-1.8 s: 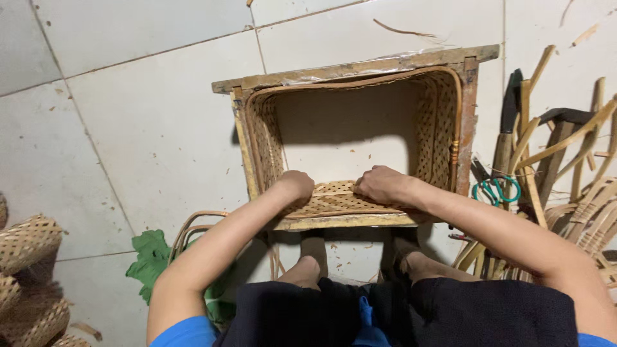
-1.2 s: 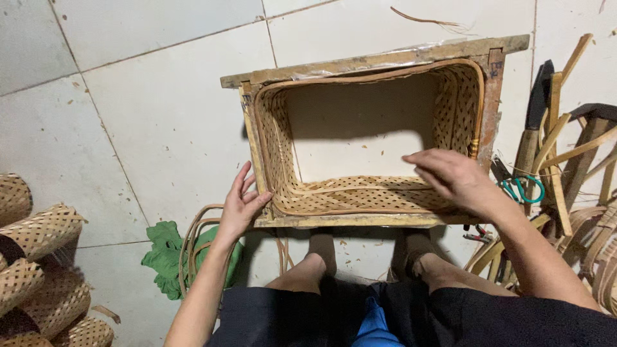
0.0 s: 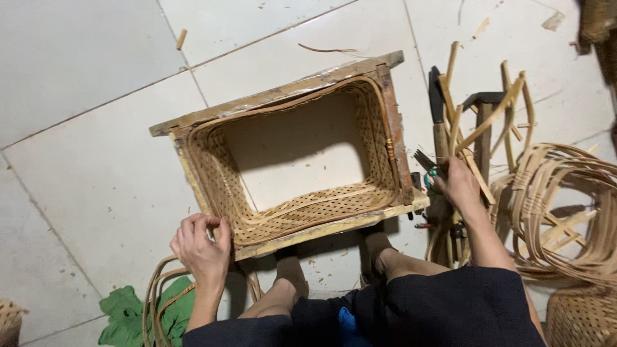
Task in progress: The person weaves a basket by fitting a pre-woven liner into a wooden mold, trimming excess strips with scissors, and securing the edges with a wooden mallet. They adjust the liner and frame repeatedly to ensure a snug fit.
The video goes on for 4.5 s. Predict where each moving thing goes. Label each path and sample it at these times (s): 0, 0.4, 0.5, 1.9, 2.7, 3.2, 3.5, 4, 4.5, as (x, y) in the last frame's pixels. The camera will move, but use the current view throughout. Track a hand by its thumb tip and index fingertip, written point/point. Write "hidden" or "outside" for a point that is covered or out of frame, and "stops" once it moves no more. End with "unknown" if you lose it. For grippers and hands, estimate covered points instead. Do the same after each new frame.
green-handled scissors: (430, 172) (462, 166) (468, 161) (287, 206) (296, 216) (460, 125) (442, 143) (425, 152) (425, 152)
thin rattan offcut: hidden hidden hidden (236, 212) (150, 207) (111, 132) stops
left hand: (223, 222)/(214, 224) (226, 217)/(221, 206) (230, 214)/(226, 204) (234, 215)/(236, 210) (169, 203)/(162, 194) (204, 140)/(198, 133) (215, 135)/(208, 122) (290, 101)/(288, 97) (283, 104)/(276, 101)
right hand: (437, 173)/(446, 158) (455, 163)/(469, 148) (454, 159)/(467, 143) (287, 215)/(287, 201) (298, 217)/(298, 196) (457, 120)/(472, 109) (443, 144)/(453, 130) (436, 113)/(438, 106) (410, 97)/(412, 89)

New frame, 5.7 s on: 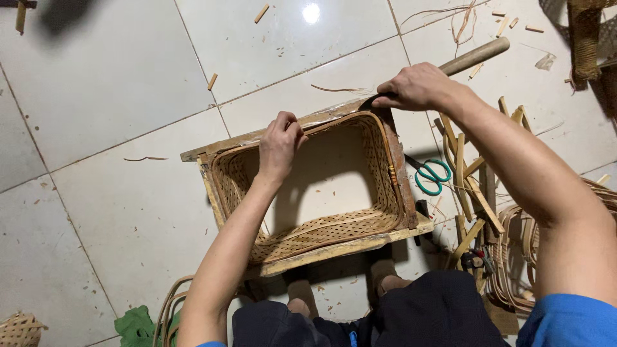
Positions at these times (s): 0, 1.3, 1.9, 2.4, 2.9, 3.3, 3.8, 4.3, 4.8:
knife with wooden handle: (434, 74) (284, 91) (353, 229) (335, 245) (333, 244) (329, 252) (325, 259) (483, 234) (423, 236)
left hand: (306, 136)/(297, 132) (245, 164)/(238, 160) (291, 263)/(284, 247) (287, 262)/(283, 243) (284, 262)/(282, 242) (280, 263)/(279, 243) (277, 268)/(273, 243) (349, 240)/(349, 233) (327, 252)/(333, 236)
right hand: (374, 106)/(388, 98) (258, 117)/(260, 120) (318, 251)/(310, 238) (308, 251)/(304, 238) (304, 249)/(300, 238) (299, 259)/(285, 238) (295, 265)/(281, 242) (413, 239)/(399, 216) (441, 201)/(444, 191)

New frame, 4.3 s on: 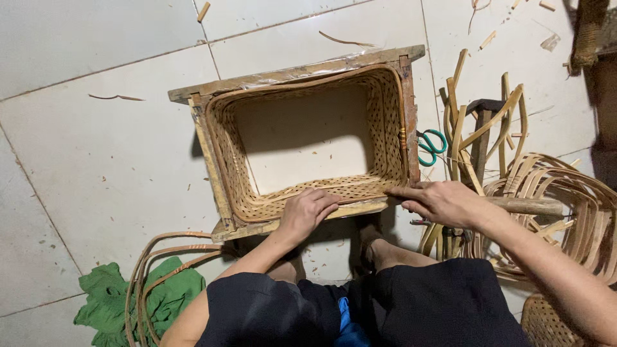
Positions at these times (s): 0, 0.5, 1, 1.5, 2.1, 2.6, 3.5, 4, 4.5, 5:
knife with wooden handle: (477, 203) (420, 203) (420, 203) (420, 203) hidden hidden hidden hidden hidden hidden
bent rattan rim hoop: hidden hidden (546, 226) (550, 228) (476, 115) (352, 122) (331, 112) (336, 126) (322, 127) (314, 126)
left hand: (336, 207)/(336, 200) (314, 217)/(321, 201) (285, 209)/(294, 182) (286, 210)/(296, 181) (328, 182)/(330, 154) (264, 190)/(265, 178) (283, 232)/(267, 203) (279, 233)/(266, 209) (274, 235)/(262, 213) (276, 235)/(262, 214)
right hand: (401, 208)/(388, 186) (426, 175)/(428, 165) (478, 236)/(497, 228) (492, 247)/(502, 242) (373, 196)/(368, 186) (345, 197)/(307, 187) (318, 197)/(301, 194) (319, 208)/(304, 205) (413, 70)/(420, 74) (411, 66)/(402, 76)

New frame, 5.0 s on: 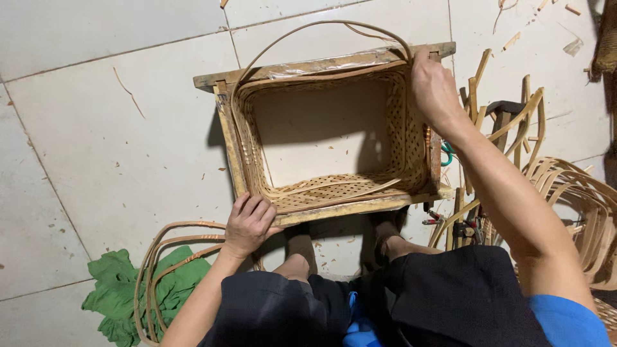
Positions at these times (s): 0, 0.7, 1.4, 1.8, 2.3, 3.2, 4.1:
bent rattan rim hoop: (330, 120) (326, 116) (327, 110) (331, 100) (331, 111) (337, 128) (340, 131)
left hand: (285, 229)/(272, 207) (281, 223)/(267, 201) (285, 204)/(272, 182) (287, 196)/(274, 179) (286, 199)/(274, 181) (245, 129)/(235, 129) (266, 105)/(258, 88)
right hand: (431, 64)/(420, 73) (416, 189)/(404, 166) (411, 175)/(403, 159) (414, 158)/(402, 146) (430, 192)/(407, 166) (315, 73)/(309, 71) (314, 87)/(309, 81)

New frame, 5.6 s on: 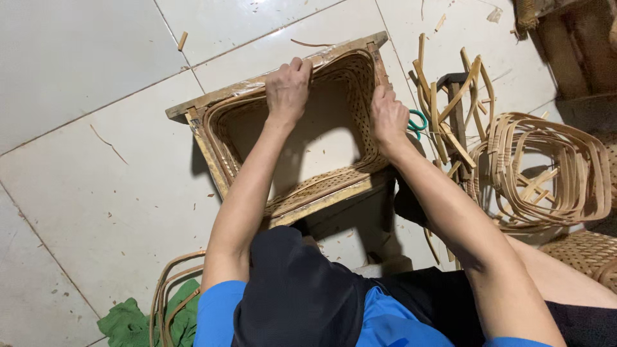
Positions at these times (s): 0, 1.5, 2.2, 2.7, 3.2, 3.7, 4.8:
bent rattan rim hoop: (291, 133) (294, 129) (302, 158) (305, 157) (303, 156) stops
left hand: (298, 70)/(304, 68) (306, 92)/(300, 99) (312, 116)/(281, 80) (313, 120)/(283, 83) (308, 122)/(281, 85) (309, 116)/(281, 87) (314, 107)/(290, 86)
right hand: (392, 108)/(386, 99) (423, 151)/(393, 141) (314, 216)/(321, 209) (311, 209)/(319, 200) (303, 203)/(313, 191) (309, 213)/(317, 206) (315, 206)/(318, 197)

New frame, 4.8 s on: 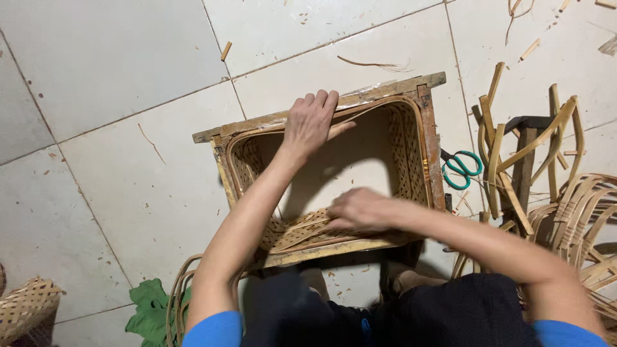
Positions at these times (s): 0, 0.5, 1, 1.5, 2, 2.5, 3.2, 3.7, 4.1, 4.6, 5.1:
wooden mold with woven basket liner: (328, 173) (328, 173) (328, 173) (328, 173) (328, 173) (328, 173) (290, 146) (272, 120) (321, 181) (317, 188) (308, 187)
knife with wooden handle: hidden hidden hidden hidden hidden hidden (419, 226) (419, 226) (440, 217) (397, 145) (265, 92)
bent rattan rim hoop: (328, 175) (320, 175) (350, 169) (358, 170) (362, 165) (358, 169) (289, 140) (253, 112) (327, 167) (346, 164) (351, 162)
left hand: (354, 127)/(331, 101) (350, 227)/(353, 218) (372, 244)/(364, 218) (378, 244)/(371, 225) (380, 241)/(374, 224) (379, 242)/(374, 226) (311, 224)/(317, 192) (329, 209)/(330, 186) (371, 248)/(373, 236) (259, 166)/(256, 148) (267, 171)/(268, 160)
right hand: (335, 230)/(342, 219) (414, 208)/(430, 208) (292, 189)/(294, 182) (263, 192)/(276, 189) (265, 189)/(276, 187) (265, 191)/(277, 188) (409, 120)/(407, 114) (428, 193)/(438, 188) (436, 207)/(451, 197) (412, 127)/(398, 118) (287, 121)/(266, 127)

